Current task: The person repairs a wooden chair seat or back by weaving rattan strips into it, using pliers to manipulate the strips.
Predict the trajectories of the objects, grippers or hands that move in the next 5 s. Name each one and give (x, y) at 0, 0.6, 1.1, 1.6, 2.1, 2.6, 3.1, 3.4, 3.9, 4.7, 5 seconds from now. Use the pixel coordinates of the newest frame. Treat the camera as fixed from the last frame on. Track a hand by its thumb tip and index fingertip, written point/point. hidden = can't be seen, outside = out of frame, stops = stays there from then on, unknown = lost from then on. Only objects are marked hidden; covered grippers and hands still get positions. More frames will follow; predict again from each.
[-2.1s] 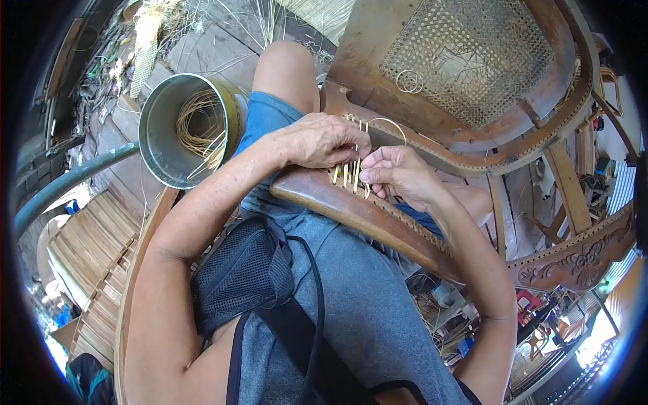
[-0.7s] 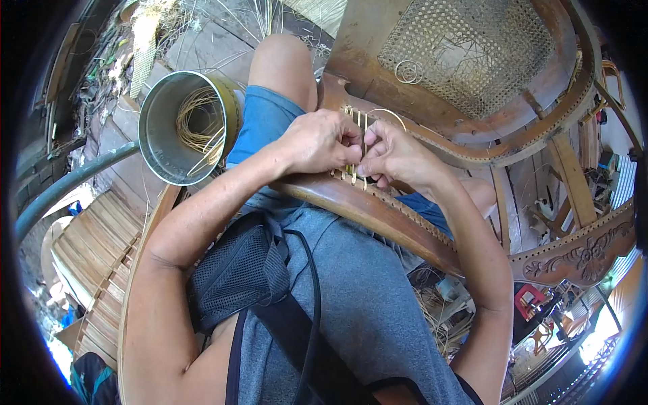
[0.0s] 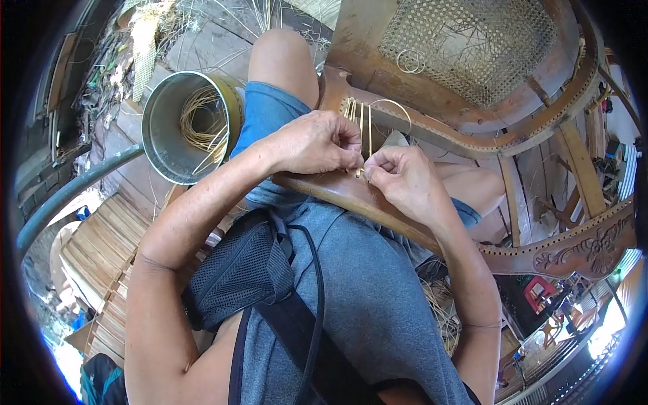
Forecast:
long rattan strip: (367, 162) (366, 163) (364, 166) (366, 164) (367, 171) (372, 167) (363, 175) stops
left hand: (356, 161)/(343, 159) (346, 164)/(348, 165) (346, 167)/(345, 170) (352, 171)/(347, 172) (342, 172)/(340, 176) (352, 164)/(354, 155) (343, 175)/(345, 169) (350, 169)/(343, 169) (346, 165)/(336, 166) (352, 170)/(341, 170) (349, 170)/(341, 169)
right hand: (374, 171)/(373, 172) (374, 170)/(378, 173) (373, 174)/(371, 174) (373, 175)/(369, 170) (378, 180)/(378, 180) (394, 160)/(391, 168) (373, 182)/(371, 182) (374, 174)/(378, 174) stops

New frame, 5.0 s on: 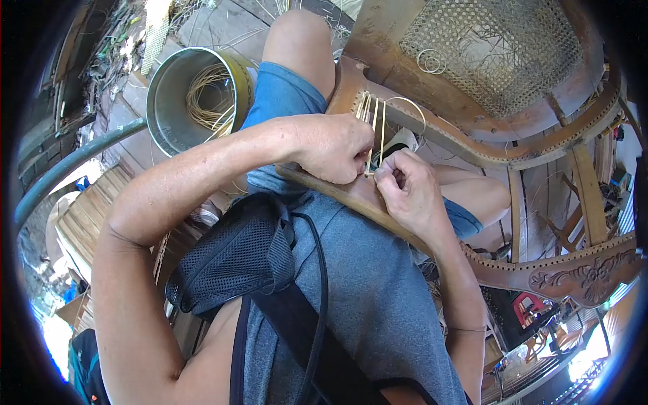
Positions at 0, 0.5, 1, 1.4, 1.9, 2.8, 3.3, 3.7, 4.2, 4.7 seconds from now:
wooden armchair with cane seat: (471, 137) (470, 137) (467, 134) (460, 136) (459, 136) (460, 136) (458, 138) (463, 139) (471, 154) (567, 133)
long rattan strip: (373, 170) (371, 172) (367, 160) (360, 167) (361, 163) (363, 157) (363, 157) (365, 152) (499, 6) (499, 6)
left hand: (359, 167)/(350, 164) (357, 168)/(347, 165) (377, 181)/(370, 175) (366, 176)/(368, 176) (379, 173)/(373, 172) (348, 208)/(383, 175) (341, 202)/(367, 166) (343, 205)/(381, 181) (348, 198)/(382, 180) (459, 70)/(497, 32)
right hand: (386, 175)/(390, 177) (385, 178)/(387, 179) (378, 145)/(369, 151) (373, 166)/(367, 172) (371, 184)/(365, 188) (368, 189)/(363, 191) (369, 188)/(367, 191) (371, 188)/(365, 186) (392, 284)/(388, 279) (417, 119)/(435, 95)

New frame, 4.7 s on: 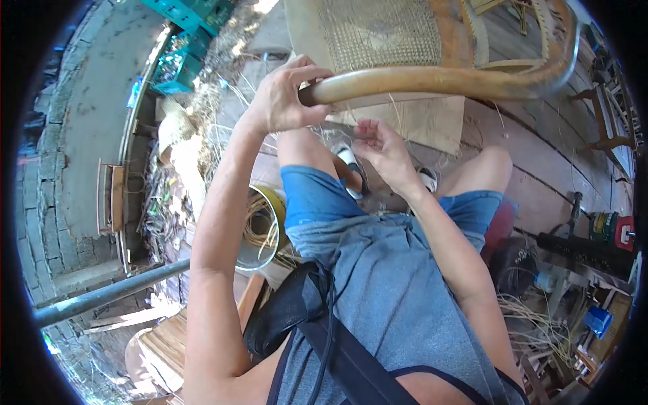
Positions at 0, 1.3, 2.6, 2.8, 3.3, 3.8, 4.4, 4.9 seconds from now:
wooden armchair with cane seat: (415, 61) outside (364, 9) (364, 10) stops
long rattan strip: (395, 109) (395, 109) (395, 109) (395, 109) (340, 22) (342, 26) stops
left hand: (324, 107)/(327, 73) (335, 68)/(369, 67) (339, 17)/(340, 22) (339, 20)/(338, 27) (329, 17)/(332, 22) (317, 22)/(332, 22) (322, 25)/(336, 23) (318, 27)/(332, 23)
right hand: (354, 147)/(357, 127) (365, 102)/(361, 85) (358, 67)/(355, 76) (353, 57)/(349, 68) (341, 48)/(345, 60) (340, 57)/(340, 69) (343, 48)/(343, 63) (342, 50)/(346, 64)

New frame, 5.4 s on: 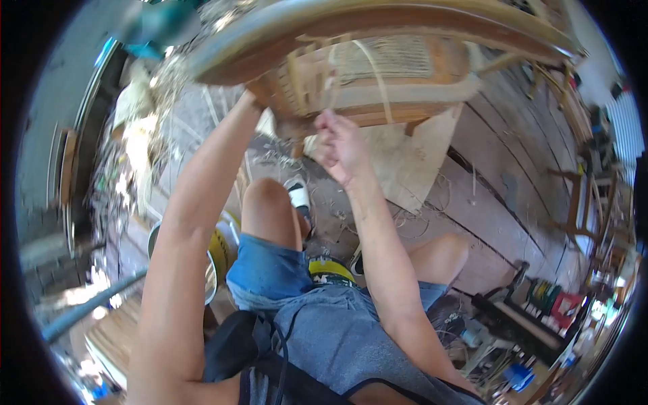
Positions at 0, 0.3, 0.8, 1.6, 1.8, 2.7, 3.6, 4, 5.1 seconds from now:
wooden armchair with cane seat: (380, 65) (388, 63) (463, 90) (476, 154) (447, 139) (474, 112) (444, 77) stops
long rattan strip: (375, 73) (415, 120) (415, 120) (415, 120) (415, 120) (524, 256) (509, 327) hidden hidden
left hand: (307, 69)/(323, 62) outside (472, 18)/outside (563, 110)/(528, 92) (524, 95)/(467, 60) (555, 163)/(541, 133) unknown
right hand: (334, 109)/(327, 125) (464, 125)/(448, 128) (565, 35)/(547, 44) (612, 179)/(599, 175) (608, 222)/(603, 214) (575, 219)/(569, 215) (566, 351)/(565, 338) unknown

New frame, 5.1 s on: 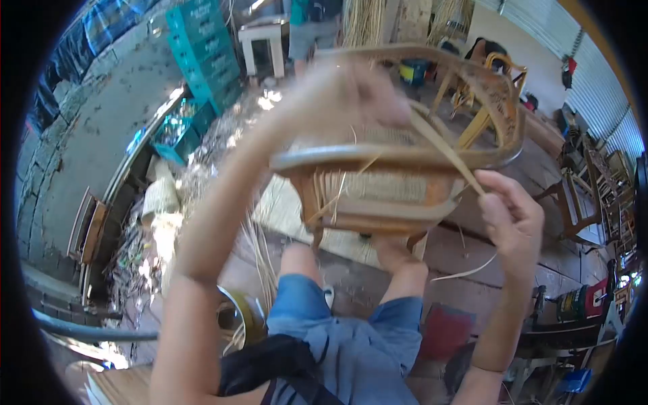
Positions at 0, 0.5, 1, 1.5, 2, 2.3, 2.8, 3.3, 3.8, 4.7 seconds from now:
long rattan strip: (451, 154) (390, 168) (330, 183) (323, 182) (354, 139) (338, 163) (351, 193) (318, 140) (335, 121) (333, 135)

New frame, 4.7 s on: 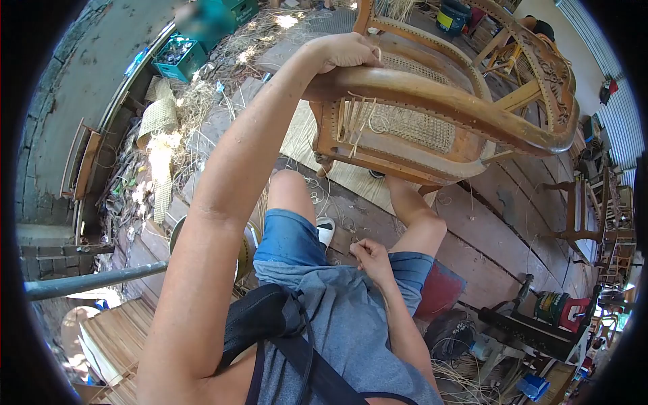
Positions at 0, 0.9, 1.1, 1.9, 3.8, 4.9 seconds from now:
long rattan strip: (380, 54) (374, 62) (371, 61) (374, 57) (353, 127) hidden
left hand: (380, 66)/(377, 68) (365, 72)/(366, 77) (369, 71)/(368, 75) (374, 68)/(372, 71) (370, 66)/(373, 64) unknown
right hand: (353, 246)/(353, 252) (342, 248)/(343, 253) (342, 247)/(343, 253) (343, 249)/(344, 256) (360, 197)/(359, 202) unknown

